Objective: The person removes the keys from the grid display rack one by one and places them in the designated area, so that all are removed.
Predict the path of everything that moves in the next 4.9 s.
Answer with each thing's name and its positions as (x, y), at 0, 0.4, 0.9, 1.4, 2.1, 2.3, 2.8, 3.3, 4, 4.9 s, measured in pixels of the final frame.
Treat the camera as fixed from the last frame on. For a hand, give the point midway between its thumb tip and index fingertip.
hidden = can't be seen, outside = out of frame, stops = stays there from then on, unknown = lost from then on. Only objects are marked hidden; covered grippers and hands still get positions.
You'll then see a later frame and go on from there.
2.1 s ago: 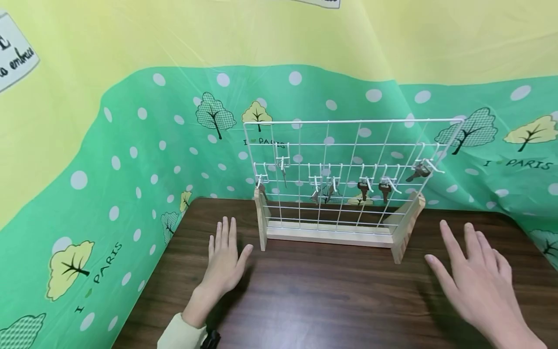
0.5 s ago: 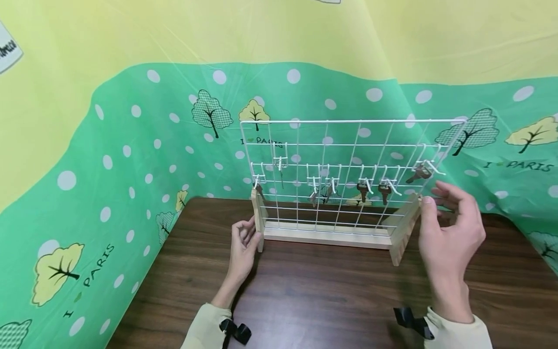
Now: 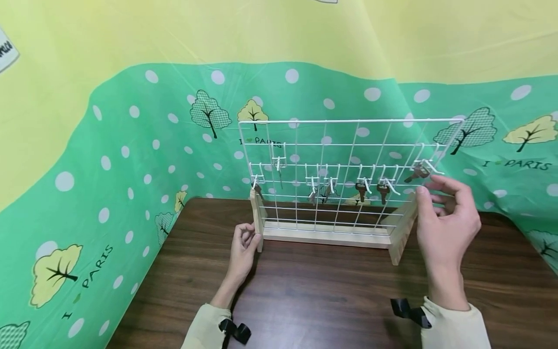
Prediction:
silver metal key: (418, 172) (418, 172) (416, 174) (417, 179) (421, 183) (422, 185) (425, 189) (432, 193) (392, 212) (312, 232)
right hand: (440, 181) (437, 170) (433, 168) (436, 171) (437, 171) (438, 173) (444, 175) (452, 179) (408, 200) (324, 225)

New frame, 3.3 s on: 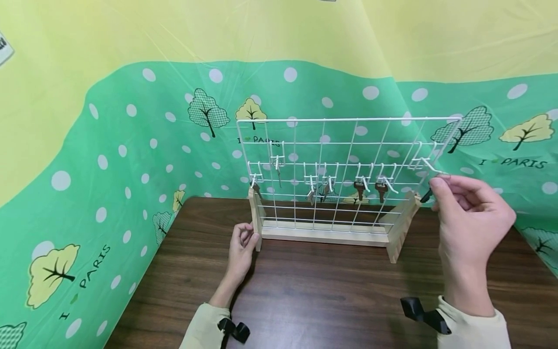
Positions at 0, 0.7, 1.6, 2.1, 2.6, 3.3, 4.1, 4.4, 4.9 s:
silver metal key: (430, 191) (390, 210) (311, 230) (289, 241) (277, 252) (270, 265) (271, 274) stops
right hand: (450, 177) (406, 199) (322, 224) (297, 236) (285, 247) (278, 258) (280, 266) stops

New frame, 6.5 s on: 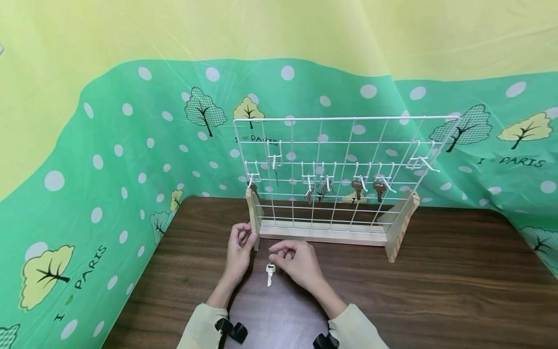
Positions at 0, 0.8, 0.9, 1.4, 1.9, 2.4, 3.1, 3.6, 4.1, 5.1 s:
right hand: (279, 256) (303, 231) (308, 228) (355, 208) (408, 194) (416, 190) (395, 191) (388, 194) (388, 195) (393, 192)

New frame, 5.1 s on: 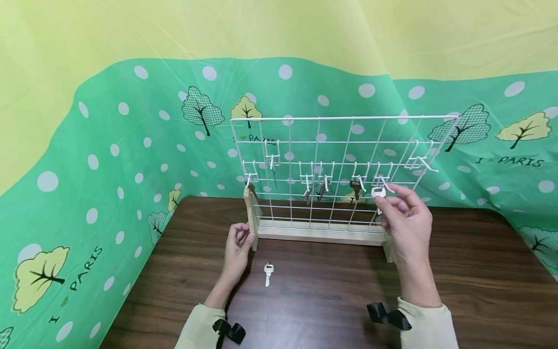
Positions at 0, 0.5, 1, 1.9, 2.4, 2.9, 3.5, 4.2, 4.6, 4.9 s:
silver metal key: (378, 196) (380, 198) (383, 201) (386, 203) (387, 204) (391, 208) (375, 211) (353, 223) (343, 230) (334, 231)
right hand: (391, 192) (391, 193) (394, 196) (397, 199) (399, 201) (403, 202) (388, 207) (364, 216) (351, 220) (340, 222)

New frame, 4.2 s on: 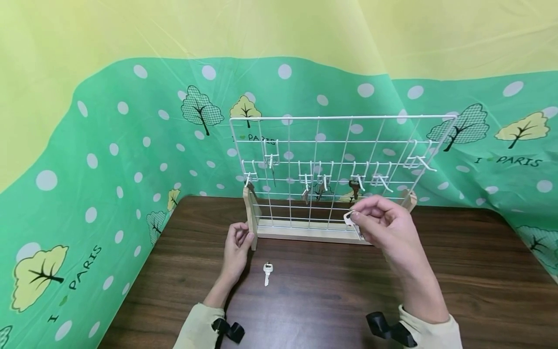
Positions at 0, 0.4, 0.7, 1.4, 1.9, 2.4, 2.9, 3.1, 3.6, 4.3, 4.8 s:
silver metal key: (351, 222) (342, 229) (333, 231) (305, 242) (296, 251) (288, 264) (284, 269) stops
right hand: (362, 215) (350, 219) (339, 222) (317, 237) (306, 245) (299, 257) (295, 266) (296, 265) (298, 266) (295, 272) (294, 272)

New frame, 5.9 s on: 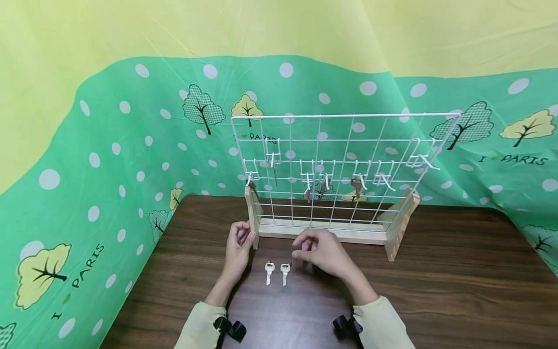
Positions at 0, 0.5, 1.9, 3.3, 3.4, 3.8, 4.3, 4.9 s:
silver metal key: (357, 185) (357, 185) (357, 185) (356, 194) (357, 197) (357, 198) (360, 199) (362, 202)
right hand: (302, 253) (314, 238) (367, 198) stops

